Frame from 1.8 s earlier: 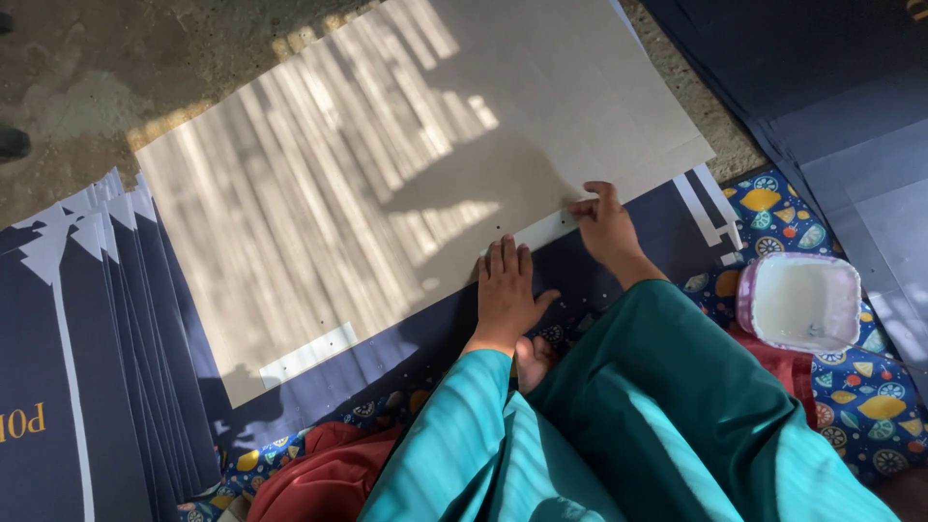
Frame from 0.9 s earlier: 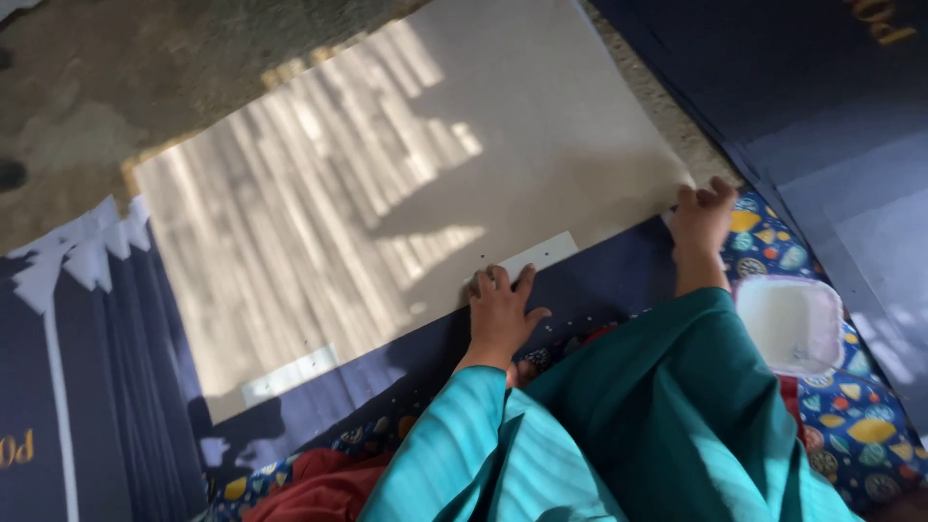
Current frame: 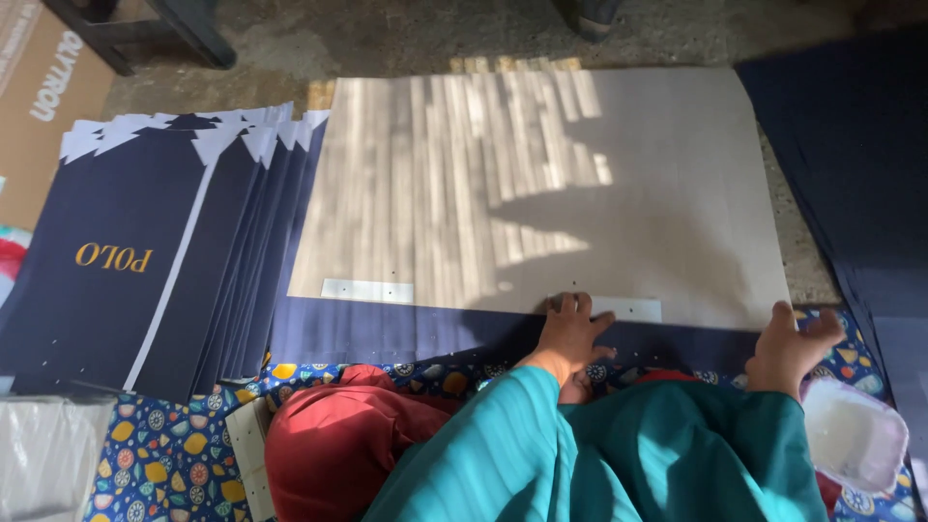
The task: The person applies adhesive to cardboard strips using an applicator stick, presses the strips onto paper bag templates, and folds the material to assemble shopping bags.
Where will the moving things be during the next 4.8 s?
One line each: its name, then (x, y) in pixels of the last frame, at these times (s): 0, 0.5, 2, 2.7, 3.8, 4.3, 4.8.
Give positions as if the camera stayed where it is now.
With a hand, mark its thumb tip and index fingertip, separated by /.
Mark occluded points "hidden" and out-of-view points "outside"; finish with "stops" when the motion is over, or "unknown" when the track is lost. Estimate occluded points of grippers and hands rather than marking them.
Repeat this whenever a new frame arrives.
navy POLO paper bag template: (536, 196) (546, 199) (552, 205) (499, 208) (495, 224) stops
left hand: (613, 352)/(610, 313) (613, 356)/(603, 316) (597, 358)/(579, 304) (442, 332)/(431, 321) (488, 337)/(483, 294) (454, 319)/(458, 290) (466, 329)/(462, 298)
right hand: (782, 303)/(823, 309) (762, 302)/(789, 299) (792, 329)/(801, 310) (518, 394)/(531, 389) (542, 327)/(536, 284) (540, 323)/(539, 277) (525, 328)/(540, 281)

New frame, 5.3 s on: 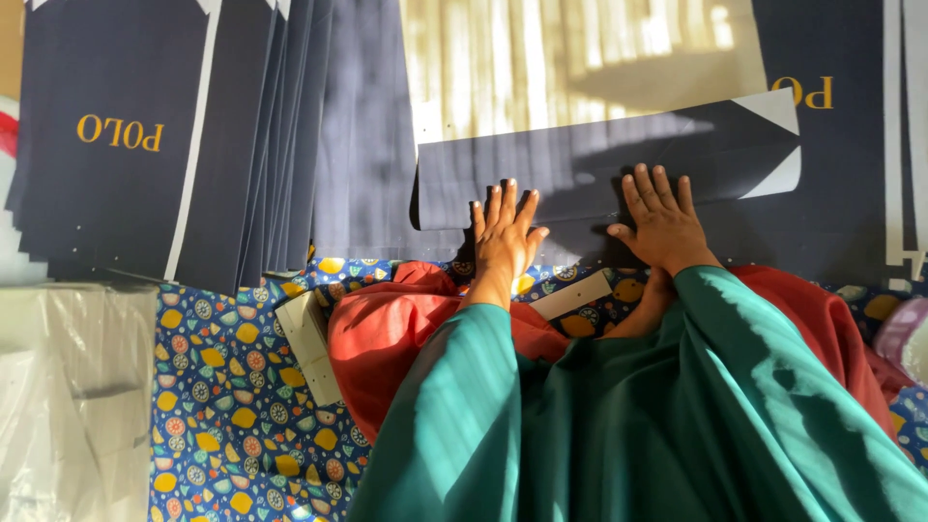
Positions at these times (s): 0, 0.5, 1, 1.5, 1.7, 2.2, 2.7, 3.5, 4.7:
navy POLO paper bag template: (592, 101) (593, 100) (596, 96) (599, 103) (595, 105) (597, 114) (583, 102) (590, 112) (565, 122)
left hand: (545, 227)/(534, 193) (546, 225)/(532, 192) (548, 224)/(533, 192) (506, 207)/(478, 178) (508, 211)/(481, 181) (525, 218)/(481, 184) (531, 218)/(480, 184) (535, 214)/(483, 181) (410, 204)/(416, 179)
right hand: (605, 226)/(627, 178) (605, 202)/(634, 164) (596, 209)/(611, 166) (597, 209)/(607, 166) (597, 206)/(609, 164) (585, 213)/(610, 169) (596, 209)/(621, 166) (646, 211)/(673, 162) (437, 279)/(432, 229)

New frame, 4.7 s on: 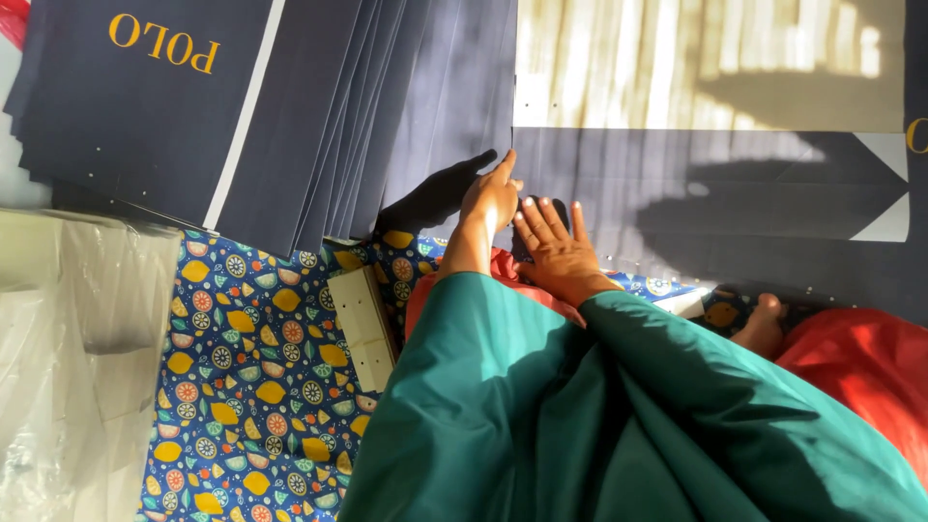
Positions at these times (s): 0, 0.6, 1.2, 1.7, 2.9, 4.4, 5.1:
navy POLO paper bag template: (708, 123) (707, 128) (706, 100) (729, 69) (811, 119) (798, 112) (827, 100)
left hand: (506, 185)/(510, 158) (529, 194)/(520, 156) (534, 216)/(537, 156) (539, 227)/(530, 173) (644, 254)/(632, 216) (531, 193)/(523, 193) (722, 280)/(709, 244)
right hand: (515, 270)/(518, 215) (524, 266)/(546, 215) (760, 217)/(803, 209) (871, 214)/(924, 219) outside (698, 267)/(720, 231) (711, 191)/(718, 143)

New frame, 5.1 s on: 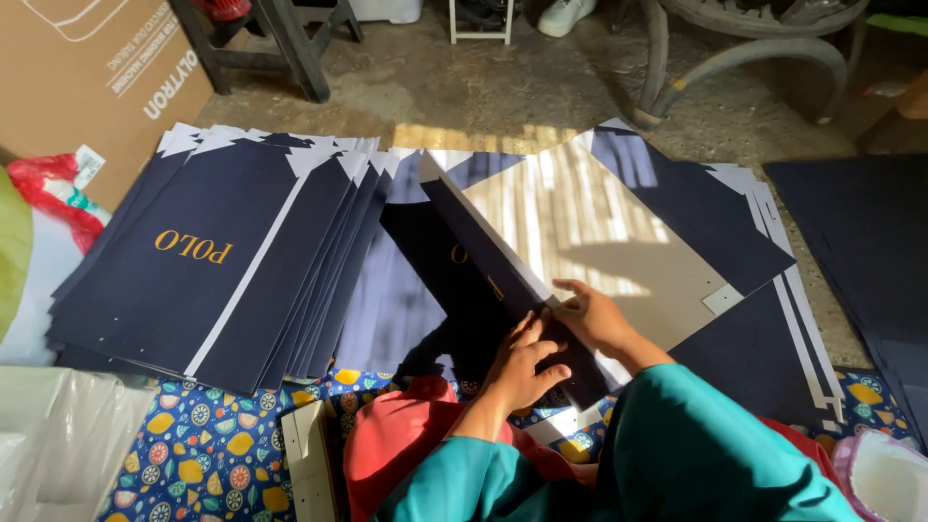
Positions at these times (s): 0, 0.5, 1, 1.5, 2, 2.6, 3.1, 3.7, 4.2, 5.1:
navy POLO paper bag template: (594, 254) (652, 212) (649, 228) (627, 280) (610, 302) (612, 298) (607, 288) (609, 281) (618, 277) (607, 267)
left hand: (571, 371)/(563, 349) (537, 335)/(533, 314) (535, 342)/(528, 319) (492, 312)/(459, 281) (467, 324)/(449, 296) (462, 311)/(448, 293) (463, 294)/(456, 283) (508, 315)/(485, 283) (485, 298)/(446, 264) (530, 315)/(513, 283)
right hand: (554, 313)/(554, 284) (742, 212)/(740, 168) (604, 298)/(618, 247) (629, 359)/(601, 324) (739, 373)/(774, 360) (718, 371)/(753, 354) (644, 403)/(628, 352) (628, 377)/(631, 329) (761, 339)/(796, 329) (737, 339)/(749, 330)

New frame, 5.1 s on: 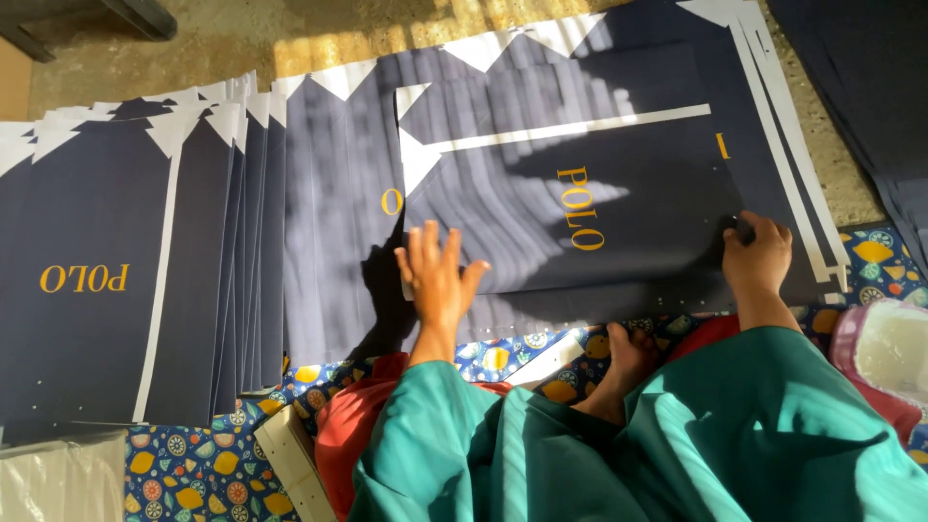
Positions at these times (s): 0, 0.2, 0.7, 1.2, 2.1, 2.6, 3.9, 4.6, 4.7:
left hand: (486, 265)/(456, 234) (553, 316)/(553, 262) (536, 296)/(549, 261) (544, 302)/(547, 259) (544, 300)/(545, 265) (549, 305)/(544, 266) (539, 295)/(535, 264) stops
right hand: (732, 230)/(744, 214) (724, 229)/(735, 213) (601, 289)/(605, 240) (595, 290)/(595, 242) (591, 296)/(591, 253) (591, 297)/(592, 254) (591, 284)/(613, 243) (742, 274)/(797, 233) (772, 276)/(825, 237)

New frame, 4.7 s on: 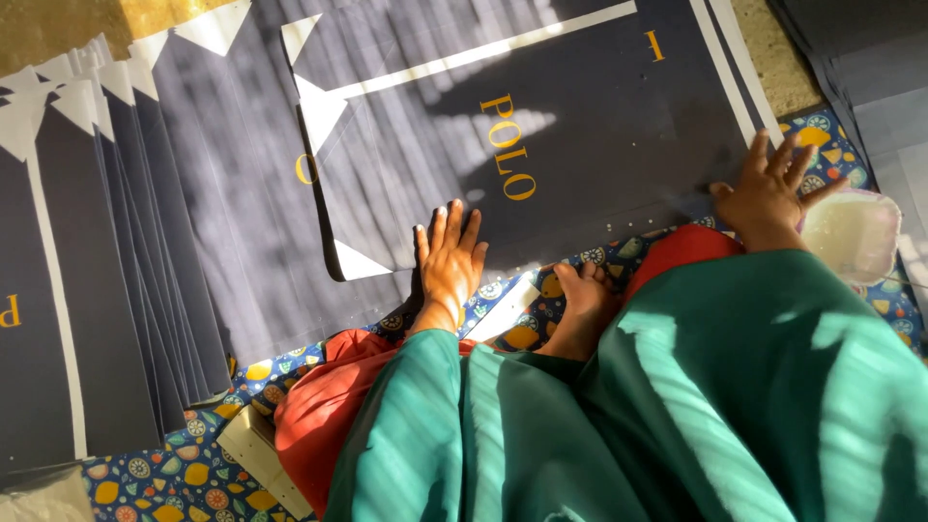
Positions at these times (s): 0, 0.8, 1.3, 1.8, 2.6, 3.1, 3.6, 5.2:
navy POLO paper bag template: (500, 119) (492, 123) (492, 132) (490, 135) (490, 120) (490, 116) (463, 129) (333, 159)
left hand: (484, 243)/(476, 212) (485, 243)/(475, 209) (403, 238)/(384, 211) (426, 257)/(368, 219) (422, 253)/(366, 215) (418, 250)/(369, 221) (428, 239)/(408, 224) (199, 379)/(179, 322)
right hand: (717, 184)/(767, 133) (487, 236)/(483, 197) (484, 236)/(482, 195) (454, 246)/(478, 195) (599, 203)/(620, 154) (644, 197)/(671, 148) (633, 195)/(640, 165) (552, 161)/(557, 129)

